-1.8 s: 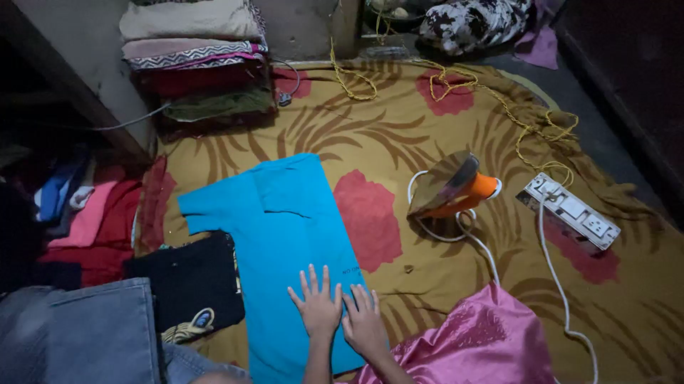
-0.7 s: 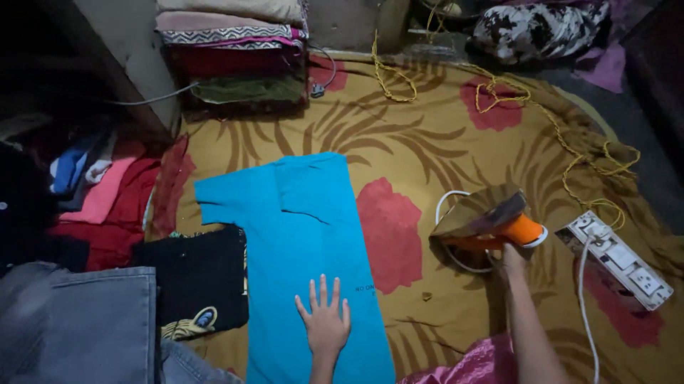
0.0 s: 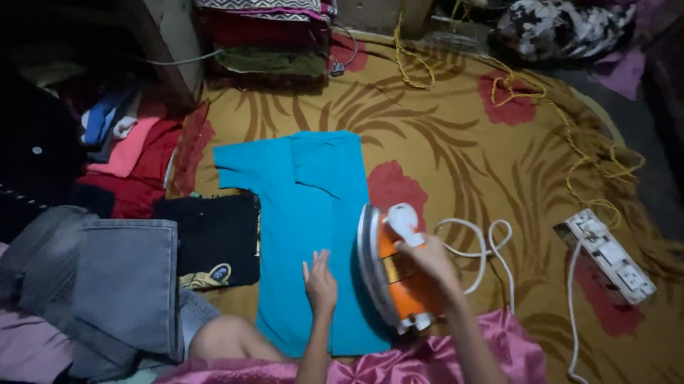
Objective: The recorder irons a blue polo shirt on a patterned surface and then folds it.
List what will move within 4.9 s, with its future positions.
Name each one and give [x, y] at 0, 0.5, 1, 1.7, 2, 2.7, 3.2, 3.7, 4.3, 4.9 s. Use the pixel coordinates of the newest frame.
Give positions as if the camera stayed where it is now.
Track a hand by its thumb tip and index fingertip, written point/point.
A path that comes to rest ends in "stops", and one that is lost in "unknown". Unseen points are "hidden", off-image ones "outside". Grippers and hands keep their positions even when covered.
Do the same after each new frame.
orange and white clothes iron: [398, 272] [357, 306] [363, 301] [363, 234] [365, 208] [372, 174] [360, 175] [361, 174] [361, 175] [357, 179]
left hand: [325, 267]/[326, 251] [326, 276]/[322, 258] [337, 285]/[324, 263] [338, 277]/[323, 260] [344, 236]/[331, 212] [342, 239]/[333, 215] [344, 241]/[331, 211] [346, 241]/[335, 216] [348, 240]/[338, 216] [347, 243]/[331, 217]
right hand: [398, 245]/[400, 245] [352, 277]/[365, 274] [364, 273]/[377, 270] [365, 209]/[379, 213] [367, 182]/[381, 187] [377, 147]/[389, 150] [360, 147]/[372, 146] [361, 149]/[376, 152] [359, 151]/[374, 151] [354, 153]/[370, 148]

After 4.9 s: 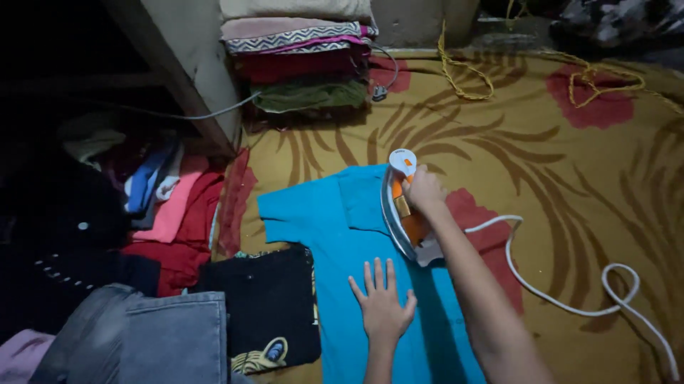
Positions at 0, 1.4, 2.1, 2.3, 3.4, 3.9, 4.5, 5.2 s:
orange and white clothes iron: [408, 210] [373, 213] [366, 213] [366, 212] [355, 209] [351, 211] [355, 210] [355, 207]
left hand: [409, 291]/[386, 261] [397, 288]/[371, 257] [393, 284]/[368, 257] [399, 283]/[370, 258] [409, 286]/[361, 257] [409, 286]/[359, 260] [400, 283]/[355, 262] [392, 275]/[348, 263]
right hand: [402, 181]/[419, 173] [367, 185]/[383, 183] [356, 189]/[372, 184] [356, 189]/[372, 183] [348, 182]/[366, 179] [343, 188]/[359, 183] [344, 188]/[361, 182] [349, 187]/[364, 179]

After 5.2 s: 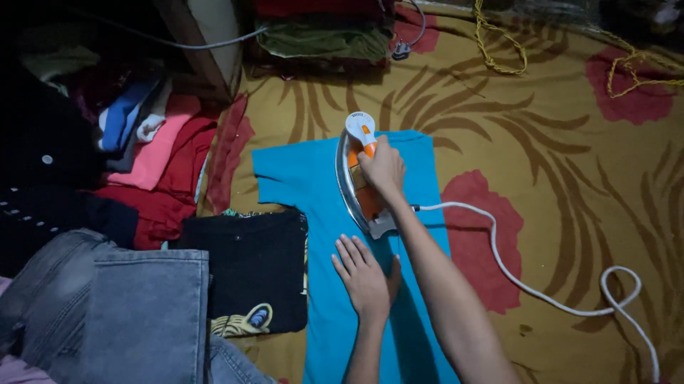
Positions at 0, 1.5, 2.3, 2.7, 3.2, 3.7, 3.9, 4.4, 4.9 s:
orange and white clothes iron: [364, 177] [361, 180] [361, 181] [360, 182] [360, 180] [387, 174] [391, 172] [398, 169] [429, 200]
right hand: [361, 155]/[378, 148] [358, 159]/[372, 148] [355, 163]/[368, 147] [359, 161]/[373, 151] [356, 160]/[369, 148] [395, 177]/[408, 161] [391, 149]/[404, 139] [395, 153]/[402, 131] [422, 182]/[440, 159]

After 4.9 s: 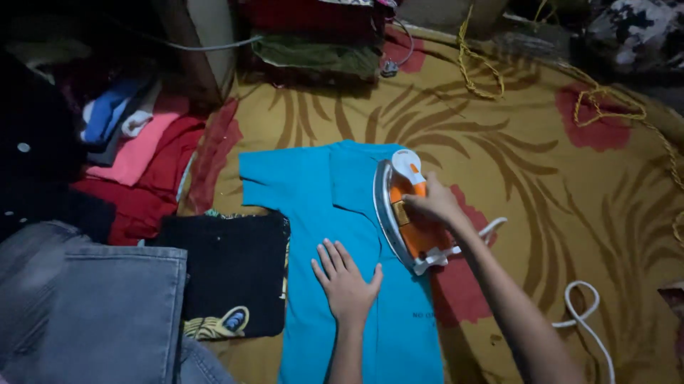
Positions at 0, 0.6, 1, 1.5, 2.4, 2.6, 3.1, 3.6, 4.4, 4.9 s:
orange and white clothes iron: [411, 215] [418, 273] [407, 221] [408, 294] [408, 267] [409, 270] [403, 274] [408, 357] [404, 280] [406, 347]
left hand: [376, 263]/[335, 242] [372, 269]/[349, 240] [366, 260]/[350, 239] [359, 259]/[357, 236] [367, 252]/[357, 231] [370, 268]/[358, 244] [379, 379]/[349, 295] outside/[349, 293] outside/[351, 293] [366, 381]/[351, 291]
right hand: [406, 198]/[423, 177] [417, 250]/[431, 239] [411, 195]/[432, 183] [411, 274]/[427, 261] [415, 249]/[430, 238] [415, 245]/[432, 238] [406, 250]/[425, 248] [410, 334]/[432, 321] [407, 257]/[423, 257] [411, 326]/[432, 315]

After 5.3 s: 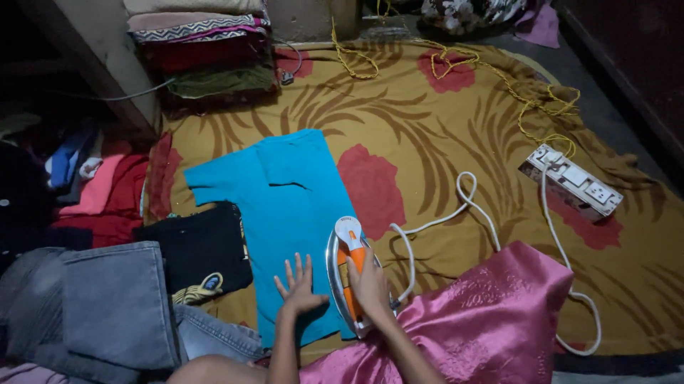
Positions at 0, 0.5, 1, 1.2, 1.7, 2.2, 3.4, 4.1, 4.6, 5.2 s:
orange and white clothes iron: [352, 277] [347, 245] [347, 242] [351, 266] [355, 284] [347, 236] [348, 232] [360, 298] [335, 244] [331, 181]
left hand: [329, 302]/[306, 255] [330, 297]/[311, 257] [324, 280]/[311, 254] [324, 273]/[309, 254] [323, 274]/[307, 255] [326, 273]/[309, 256] [320, 273]/[304, 255] [319, 273]/[305, 255] [317, 276]/[306, 257] [333, 279]/[308, 260]
right hand: [348, 259]/[363, 251] [344, 226]/[359, 223] [344, 224]/[359, 222] [349, 247]/[364, 242] [354, 265]/[368, 259] [343, 215]/[358, 214] [345, 214]/[360, 210] [360, 283]/[374, 272] [331, 223]/[346, 221] [328, 158]/[344, 157]

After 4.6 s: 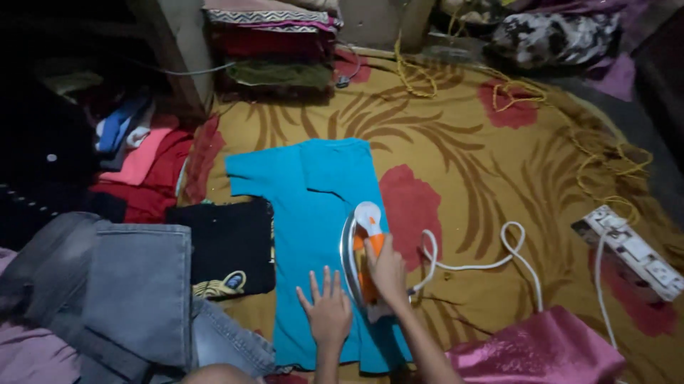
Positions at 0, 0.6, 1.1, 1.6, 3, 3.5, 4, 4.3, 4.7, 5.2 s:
orange and white clothes iron: [368, 263] [369, 194] [367, 186] [383, 250] [373, 239] [372, 200] [374, 205] [380, 222] [384, 254] [380, 300]
left hand: [343, 292]/[334, 271] [359, 300]/[335, 274] [356, 299]/[335, 277] [345, 292]/[335, 270] [368, 334]/[352, 331] unknown
right hand: [367, 242]/[382, 241] [370, 171]/[386, 172] [365, 162]/[381, 161] [385, 230]/[401, 228] [372, 217]/[387, 219] [372, 177]/[386, 181] [374, 183]/[389, 183] [380, 201]/[396, 200] [380, 232]/[396, 230] [382, 279]/[399, 274]

